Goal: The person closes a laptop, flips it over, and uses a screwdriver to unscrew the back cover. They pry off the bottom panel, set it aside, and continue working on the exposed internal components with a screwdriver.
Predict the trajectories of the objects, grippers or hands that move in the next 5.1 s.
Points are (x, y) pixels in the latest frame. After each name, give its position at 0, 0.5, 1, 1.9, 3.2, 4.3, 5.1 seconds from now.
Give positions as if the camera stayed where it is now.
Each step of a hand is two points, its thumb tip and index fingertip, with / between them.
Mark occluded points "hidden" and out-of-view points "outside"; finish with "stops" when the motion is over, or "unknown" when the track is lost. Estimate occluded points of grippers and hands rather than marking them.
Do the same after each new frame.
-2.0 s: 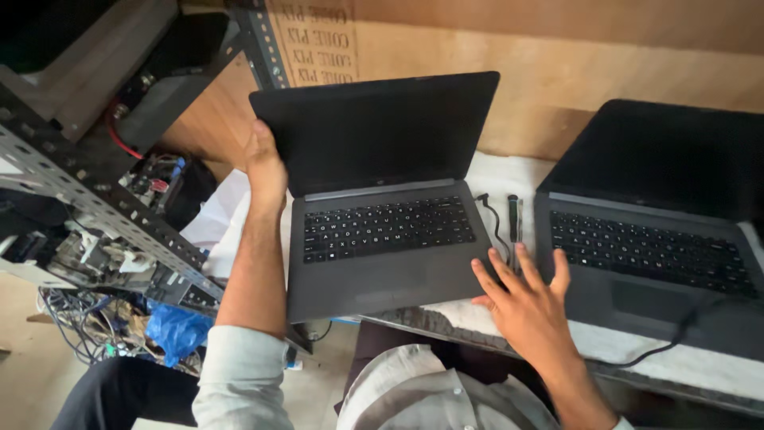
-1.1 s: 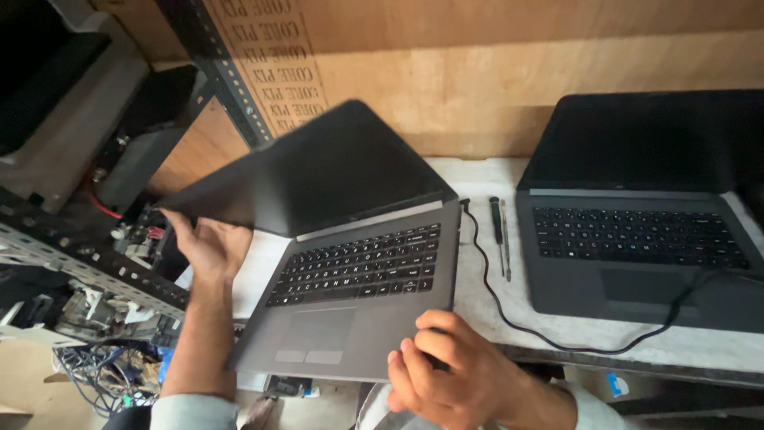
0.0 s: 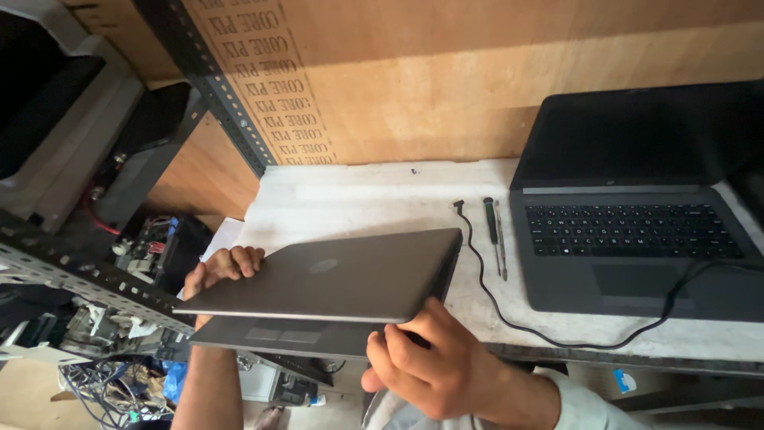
grey laptop: (328, 281) (345, 224) (375, 198) (361, 205) (368, 274) (359, 262) (359, 262)
green and black screwdriver: (492, 231) hidden hidden hidden (476, 207) (473, 257) (455, 260)
left hand: (198, 266)/(234, 286) (166, 236)/(216, 250) (198, 213)/(240, 195) (219, 214)/(237, 214) (269, 278)/(254, 280) (325, 313)/(285, 273) (317, 324)/(275, 283)
right hand: (358, 372)/(374, 340) (414, 233)/(417, 228) (440, 199)/(470, 157) (439, 199)/(448, 183) (461, 221)/(470, 215) (444, 252)/(447, 230) (421, 263)/(417, 243)

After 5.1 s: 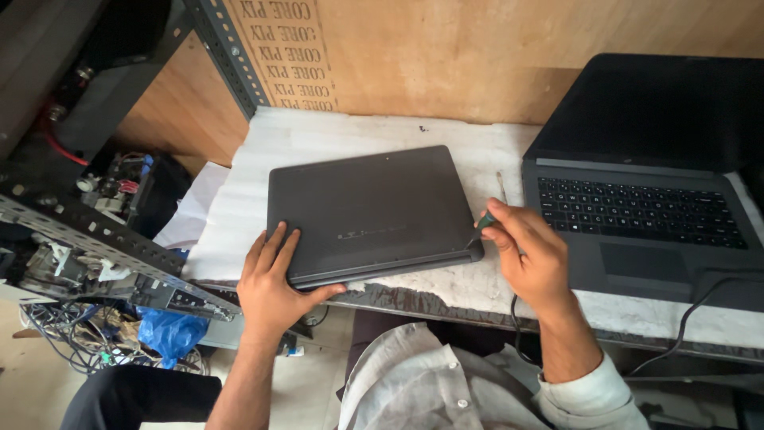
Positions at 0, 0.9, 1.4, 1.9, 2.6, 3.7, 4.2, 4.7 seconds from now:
green and black screwdriver: (482, 227) (474, 230) (465, 245) (464, 253) (453, 251) (402, 279) (353, 275) (314, 249)
left hand: (343, 286)/(295, 234) (331, 295)/(283, 243) (322, 303)/(274, 251) (319, 308)/(270, 253) (425, 276)/(419, 249) (308, 238)/(315, 223) (292, 251)/(302, 235) (260, 231)/(265, 229)
right hand: (489, 225)/(492, 200) (465, 231)/(475, 205) (460, 230)/(473, 221) (462, 259)/(467, 232) (447, 252)/(458, 225) (404, 283)/(406, 263) (339, 275)/(347, 251) (314, 242)/(311, 214)

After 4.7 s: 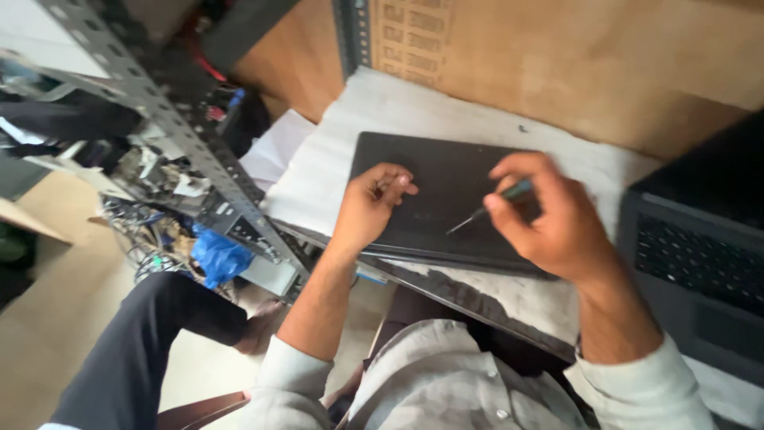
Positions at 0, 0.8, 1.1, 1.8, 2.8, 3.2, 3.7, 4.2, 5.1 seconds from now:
green and black screwdriver: (489, 208) (353, 228) (359, 222) hidden hidden hidden (402, 235) (421, 212) (425, 234)
left hand: (405, 177)/(408, 178) (342, 184)/(335, 183) (349, 183)/(346, 182) (398, 185)/(391, 186) (409, 113)/(412, 100) (393, 264)/(411, 242) (421, 250)/(422, 199) (433, 245)/(433, 218) (402, 286)/(405, 247)
right hand: (490, 201)/(501, 170) (348, 235)/(348, 213) (351, 229)/(351, 207) (384, 227)/(395, 213) (404, 243)/(400, 226) (409, 249)/(394, 223) (420, 248)/(380, 214) (401, 238)/(396, 222) (425, 240)/(418, 214)

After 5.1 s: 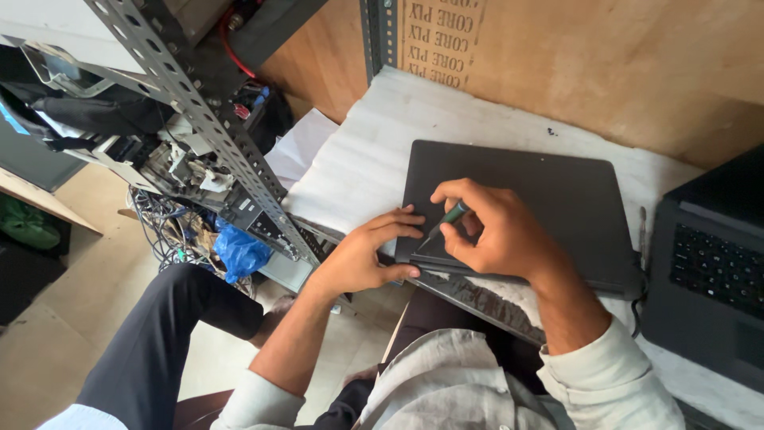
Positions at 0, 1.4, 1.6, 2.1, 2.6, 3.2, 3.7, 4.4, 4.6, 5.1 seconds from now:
green and black screwdriver: (444, 222) (500, 112) (525, 90) (592, 131) (590, 136) (577, 116) (583, 120) (586, 124) (584, 123) (590, 130)
left hand: (417, 279)/(422, 237) (430, 91)/(429, 93) (432, 108)/(431, 106) (439, 113)/(431, 112) (443, 122)/(442, 117) (443, 110)/(450, 106) (447, 113)/(449, 103) (506, 126)/(531, 113) (566, 142)/(585, 121) (561, 159)/(584, 126)
right hand: (443, 229)/(438, 199) (502, 106)/(515, 84) (536, 71)/(546, 50) (602, 116)/(623, 92) (596, 120)/(614, 99) (569, 102)/(587, 87) (569, 108)/(596, 89) (574, 126)/(596, 93) (569, 122)/(590, 96) (585, 123)/(599, 109)

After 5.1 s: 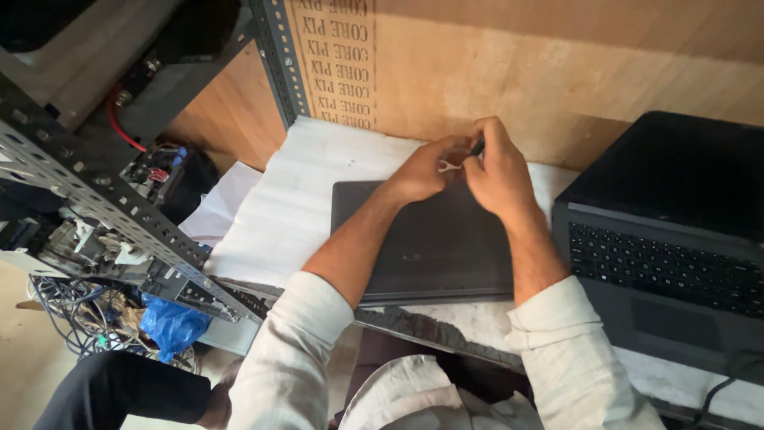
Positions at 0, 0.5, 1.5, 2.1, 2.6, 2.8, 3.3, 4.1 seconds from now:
green and black screwdriver: (474, 150) (478, 150) (487, 166) (539, 158) (519, 165) (503, 166) (496, 171) (504, 165)
left hand: (461, 178)/(473, 147) (465, 173)/(474, 150) (454, 190)/(458, 181) (447, 190)/(452, 177) (458, 195)/(447, 189) (459, 191)/(446, 185) (453, 175)/(447, 176) (446, 176)/(446, 172)
right hand: (469, 146)/(477, 132) (460, 147)/(476, 134) (481, 158)/(505, 141) (546, 152)/(571, 137) (526, 158)/(546, 141) (510, 160)/(529, 142) (497, 165)/(516, 144) (511, 159)/(529, 141)

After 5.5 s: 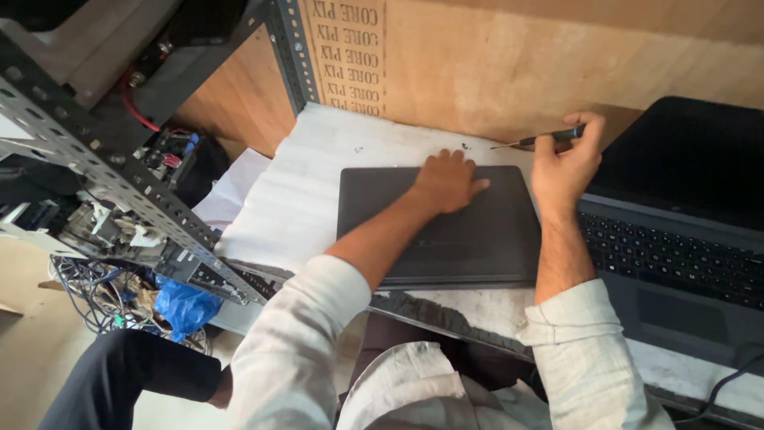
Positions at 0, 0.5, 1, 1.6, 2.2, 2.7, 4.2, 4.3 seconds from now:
grey laptop: (437, 227) (437, 226) (442, 213) stops
green and black screwdriver: (537, 140) (547, 136) (619, 124) (635, 124) (625, 107) (629, 108) (615, 105) (624, 103)
left hand: (483, 183)/(465, 169) (497, 175)/(469, 162) (526, 156)/(479, 132) (546, 162)/(494, 131) (545, 166)/(495, 134) stops
right hand: (548, 131)/(569, 121) (552, 123)/(582, 116) (638, 106)/(677, 99) (634, 111)/(704, 99) (606, 108)/(670, 74) (612, 118)/(673, 73) (602, 114)/(631, 62) (605, 99)/(649, 55)

